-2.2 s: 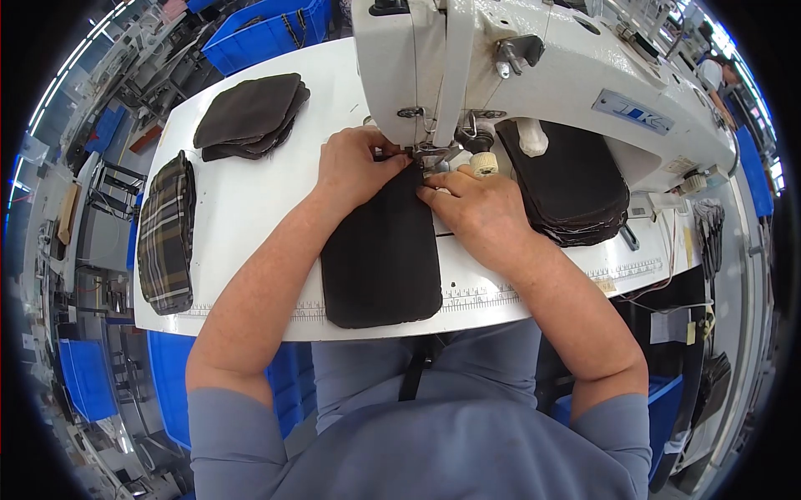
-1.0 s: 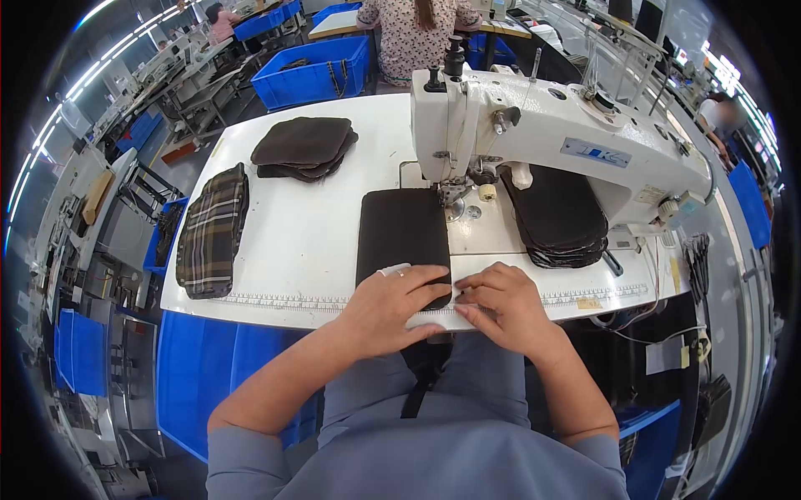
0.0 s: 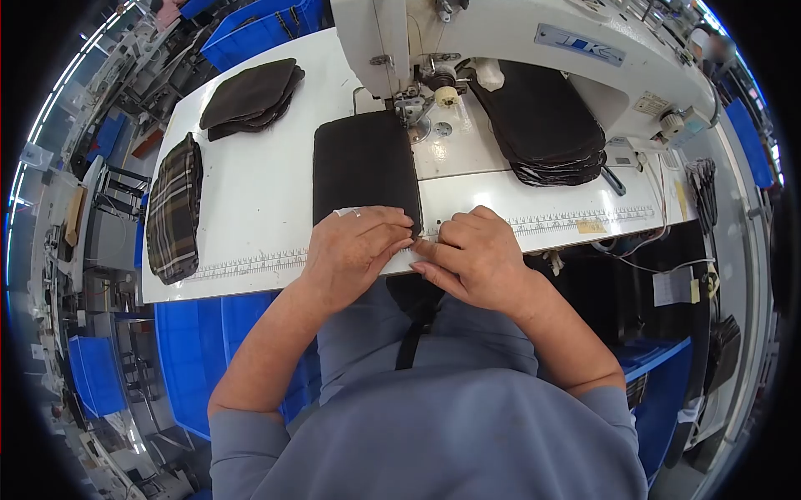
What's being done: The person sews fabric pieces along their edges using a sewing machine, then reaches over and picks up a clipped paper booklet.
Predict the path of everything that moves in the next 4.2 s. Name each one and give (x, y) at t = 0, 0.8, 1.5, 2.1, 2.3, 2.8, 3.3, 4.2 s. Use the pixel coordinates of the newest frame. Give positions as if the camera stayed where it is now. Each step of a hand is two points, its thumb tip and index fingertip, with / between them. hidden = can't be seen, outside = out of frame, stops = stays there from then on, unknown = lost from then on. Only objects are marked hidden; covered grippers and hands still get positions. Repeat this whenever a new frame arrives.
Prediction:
dark rounded rectangular fabric piece: (365, 176) (368, 175) (367, 175) (364, 174) (362, 165) (354, 123) (348, 99) (342, 166)
left hand: (405, 241)/(404, 233) (405, 251)/(406, 239) (397, 240)/(399, 223) (385, 246)/(410, 230) (375, 228)/(409, 221) (371, 180)/(397, 174) (373, 143)/(390, 133) (393, 164)/(389, 128)
right hand: (420, 268)/(417, 247) (426, 268)/(431, 258) (431, 235)/(429, 226) (434, 243)/(430, 231) (431, 233)/(427, 218) (427, 184)/(423, 173) (419, 164)/(413, 136) (424, 169)/(418, 151)

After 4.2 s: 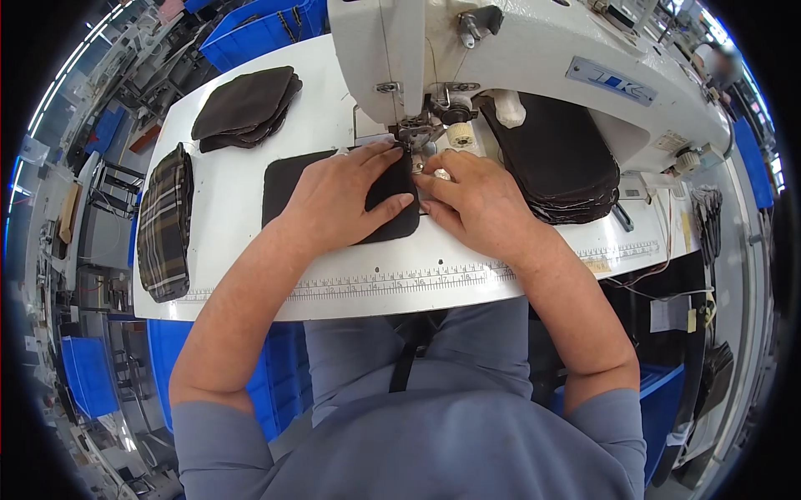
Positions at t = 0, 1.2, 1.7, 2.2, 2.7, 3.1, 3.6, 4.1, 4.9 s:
dark rounded rectangular fabric piece: (339, 195) (338, 186) (335, 187) (336, 177) (331, 152) (329, 188) (353, 210) (365, 222) (366, 213)
left hand: (395, 195)/(392, 154) (396, 228)/(406, 216) (395, 223)/(394, 219) (360, 216)/(402, 207) (369, 169)/(401, 161) (386, 187)/(390, 160) (391, 184)/(394, 163) (404, 193)/(395, 153) (406, 293)/(404, 216)
right hand: (428, 202)/(422, 182) (429, 232)/(428, 225) (420, 220)/(424, 205) (423, 211)/(425, 209) (422, 192)/(417, 161) (426, 192)/(424, 163) (427, 195)/(423, 168) (426, 203)/(425, 186) (428, 211)/(426, 186)

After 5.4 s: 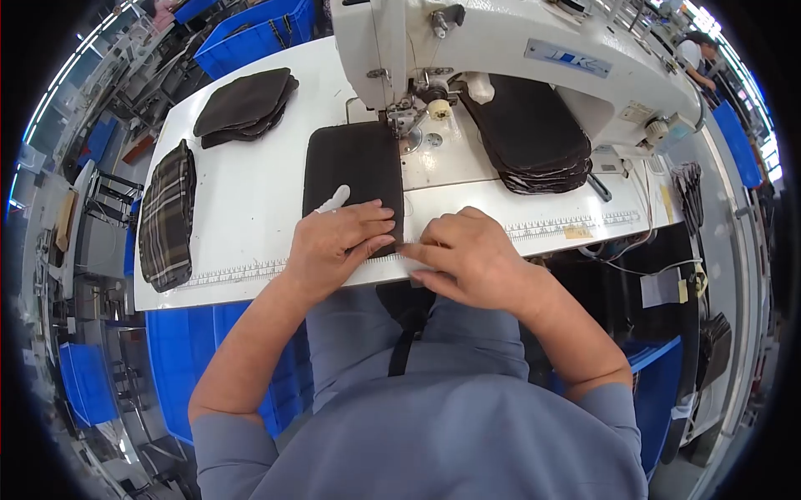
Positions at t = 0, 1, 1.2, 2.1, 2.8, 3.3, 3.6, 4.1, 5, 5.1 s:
dark rounded rectangular fabric piece: (354, 189) (352, 188) (353, 187) (355, 184) (355, 165) (350, 131) (351, 115) (331, 147) (335, 166) (336, 167)
left hand: (387, 243)/(387, 222) (378, 257)/(387, 245) (378, 260)/(385, 247) (387, 257)/(379, 245) (390, 233)/(405, 194) (361, 185)/(392, 177) (360, 163)/(387, 159) (382, 166)/(392, 144) (377, 167)/(381, 143) (384, 170)/(389, 146)
right hand: (422, 273)/(412, 251) (416, 273)/(412, 258) (419, 270)/(417, 256) (421, 247)/(413, 235) (417, 222)/(415, 214) (415, 182)/(411, 175) (410, 169)/(406, 156) (416, 168)/(414, 146) (412, 174)/(409, 161) (414, 177)/(412, 165)

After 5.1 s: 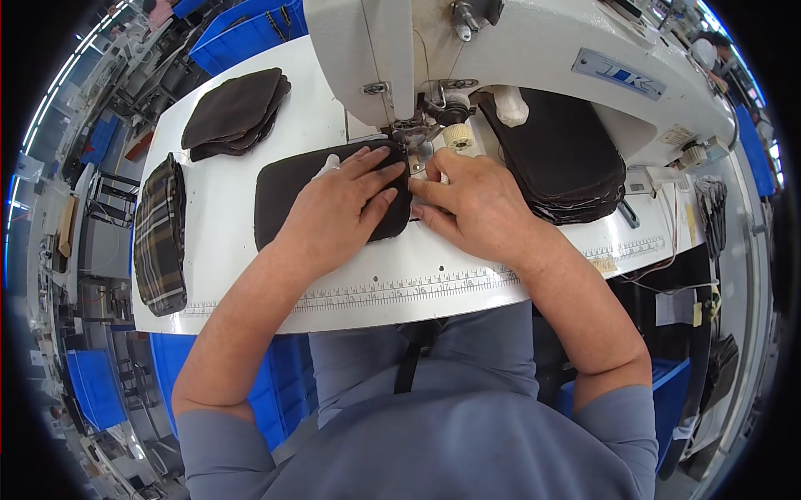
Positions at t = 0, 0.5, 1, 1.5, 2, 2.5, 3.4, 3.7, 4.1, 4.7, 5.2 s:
dark rounded rectangular fabric piece: (333, 192) (332, 186) (332, 186) (332, 174) (331, 173) (329, 165) (347, 215) (350, 212) (353, 200) (369, 190) (299, 268)
left hand: (389, 195)/(395, 164) (381, 195)/(400, 167) (399, 230)/(406, 191) (395, 208)/(403, 167) (382, 208)/(402, 190) (376, 199)/(397, 185) (395, 186)/(396, 162) (400, 192)/(397, 161) (401, 178)/(391, 154) (407, 186)/(379, 130) (321, 341)/(335, 266)
right hand: (424, 204)/(422, 189) (424, 212)/(422, 203) (429, 221)/(425, 213) (431, 206)/(423, 197) (437, 211)/(434, 205) (430, 199)/(419, 185) (425, 198)/(419, 167) stops

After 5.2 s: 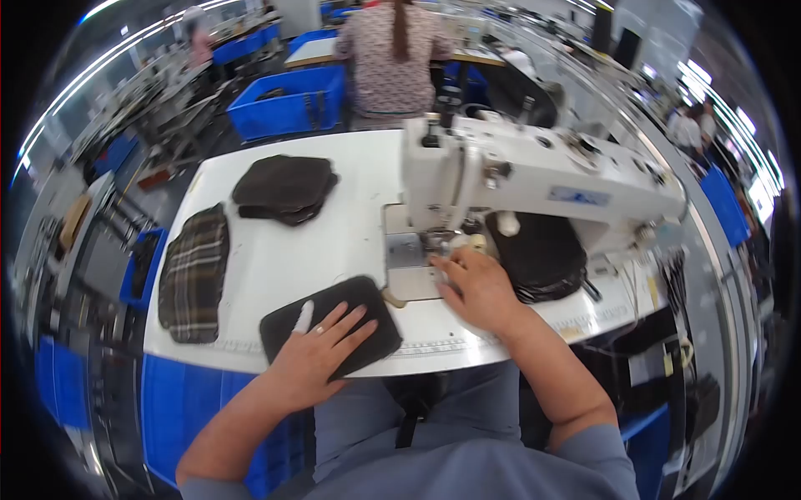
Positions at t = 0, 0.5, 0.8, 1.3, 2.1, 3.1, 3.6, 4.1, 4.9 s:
dark rounded rectangular fabric piece: (330, 329) (264, 166) (296, 180) (297, 188) (297, 188) (297, 188) hidden hidden hidden
left hand: (348, 387)/(373, 326) (238, 182)/(267, 150) (320, 241)/(342, 211) (587, 468)/(627, 418) (577, 475)/(584, 455) (616, 482)/(615, 487) (680, 440)/(671, 442) (661, 456)/(654, 450) (656, 464)/(653, 450)
right hand: (443, 287)/(437, 261) (438, 286)/(437, 262) (437, 287)/(436, 263) (439, 286)/(437, 265) (463, 322)/(456, 314) (653, 365)/(670, 369) (658, 357)/(672, 358) stops

